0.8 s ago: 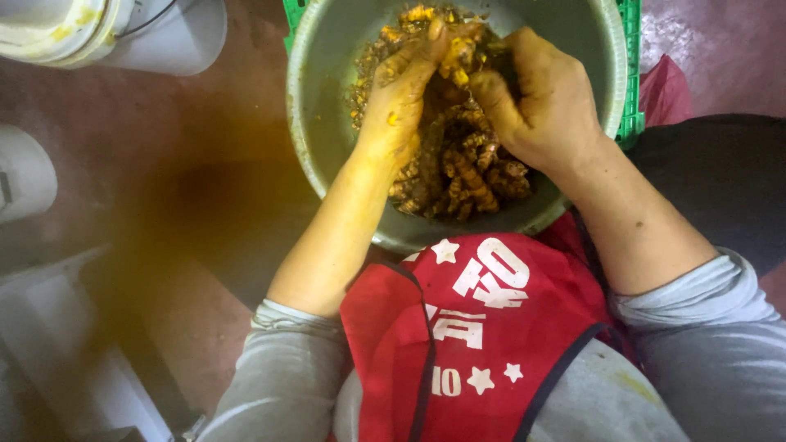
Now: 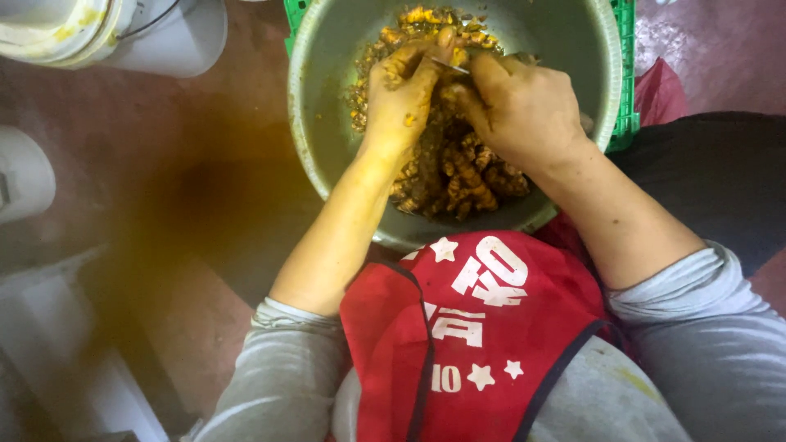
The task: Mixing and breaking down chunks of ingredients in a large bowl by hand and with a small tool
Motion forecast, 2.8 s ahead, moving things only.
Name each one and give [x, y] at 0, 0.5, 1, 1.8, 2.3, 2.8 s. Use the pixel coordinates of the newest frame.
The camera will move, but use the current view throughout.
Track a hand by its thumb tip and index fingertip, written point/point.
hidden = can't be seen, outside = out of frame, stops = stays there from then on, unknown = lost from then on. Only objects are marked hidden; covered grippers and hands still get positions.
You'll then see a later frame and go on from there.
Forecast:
small knife: [452, 68] [450, 67] [478, 55] [541, 21] [501, 11] [553, 24]
peeled turmeric root piece: [454, 55] [446, 52] [361, 46] hidden hidden hidden
left hand: [449, 42]/[460, 51] [443, 53]/[457, 47] [349, 4]/[366, 22] [472, 170]/[425, 71] [448, 165]/[424, 177] [431, 201]/[431, 187]
right hand: [458, 91]/[488, 82] [454, 94]/[488, 90] [468, 100]/[502, 90] [507, 57]/[513, 60] [498, 71]/[500, 60] [518, 80]/[537, 31]

